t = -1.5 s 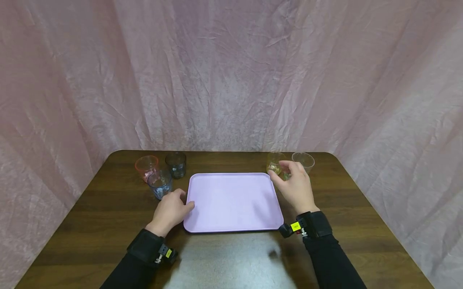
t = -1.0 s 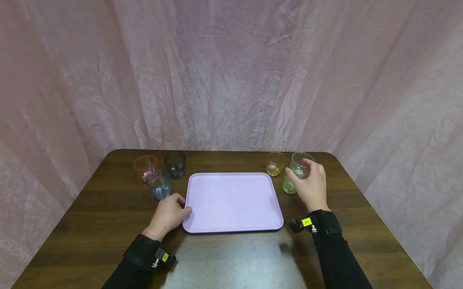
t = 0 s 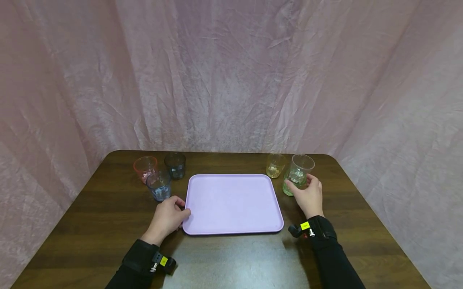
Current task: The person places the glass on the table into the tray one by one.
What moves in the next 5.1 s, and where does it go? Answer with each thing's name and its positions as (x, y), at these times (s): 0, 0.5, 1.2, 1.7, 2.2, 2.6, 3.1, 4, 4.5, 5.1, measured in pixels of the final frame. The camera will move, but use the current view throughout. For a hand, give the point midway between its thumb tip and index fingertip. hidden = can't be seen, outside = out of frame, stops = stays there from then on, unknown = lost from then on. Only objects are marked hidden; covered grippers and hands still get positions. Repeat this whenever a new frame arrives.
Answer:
green glass: (292, 182) (293, 182) (293, 180) (294, 179) (294, 177) (293, 174) (291, 173) (281, 166) (273, 165) (265, 162)
right hand: (295, 177) (292, 181) (291, 181) (292, 179) (292, 176) (291, 174) (289, 172) (277, 167) (269, 165) (263, 162)

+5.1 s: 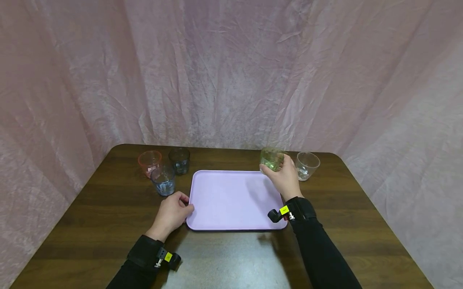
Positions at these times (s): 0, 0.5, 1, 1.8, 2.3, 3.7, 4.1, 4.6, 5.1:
green glass: (271, 160) (262, 158) (254, 156) (243, 159) (235, 160) (219, 167) (215, 169) (211, 172) (208, 173)
right hand: (268, 160) (259, 158) (251, 157) (240, 158) (232, 161) (218, 168) (213, 170) (209, 172) (206, 173)

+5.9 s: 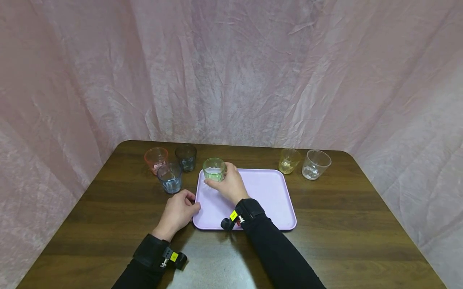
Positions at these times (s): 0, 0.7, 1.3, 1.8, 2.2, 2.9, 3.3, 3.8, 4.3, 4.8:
right hand: (213, 172) (220, 171) (229, 170) (239, 169) (248, 168) (275, 170) (292, 173) (308, 176) (320, 175) (319, 173)

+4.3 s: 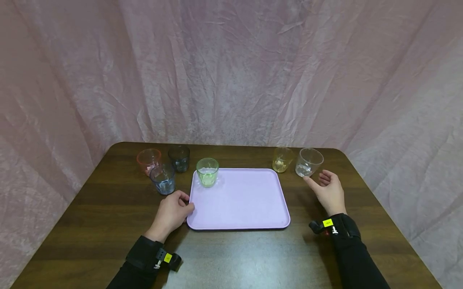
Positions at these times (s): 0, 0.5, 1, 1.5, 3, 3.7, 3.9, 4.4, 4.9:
clear glass: (308, 162) (308, 162) (308, 162) (308, 163) (309, 163) (315, 162) (316, 159) (314, 154) (310, 152)
right hand: (312, 173) (311, 171) (308, 167) (307, 164) (307, 163) (312, 160) (313, 158) (312, 153) (308, 151)

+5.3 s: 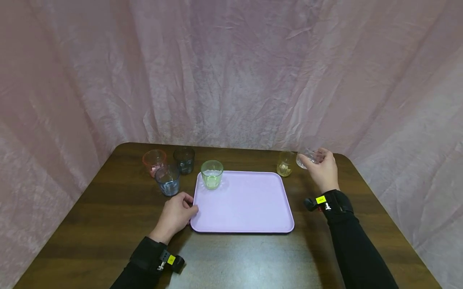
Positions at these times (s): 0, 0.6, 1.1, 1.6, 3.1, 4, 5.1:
clear glass: (310, 153) (302, 151) (294, 150) (286, 151) (268, 158) (255, 165) (243, 172)
right hand: (308, 152) (299, 150) (291, 149) (283, 150) (263, 158) (250, 166) (240, 173)

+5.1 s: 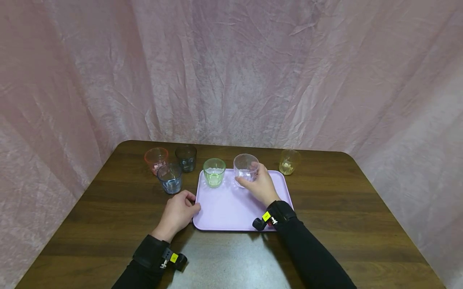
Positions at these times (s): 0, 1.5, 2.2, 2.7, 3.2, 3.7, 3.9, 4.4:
right hand: (243, 171) (243, 170) (247, 165) (253, 161) (266, 158) (279, 158) (284, 159) (297, 161)

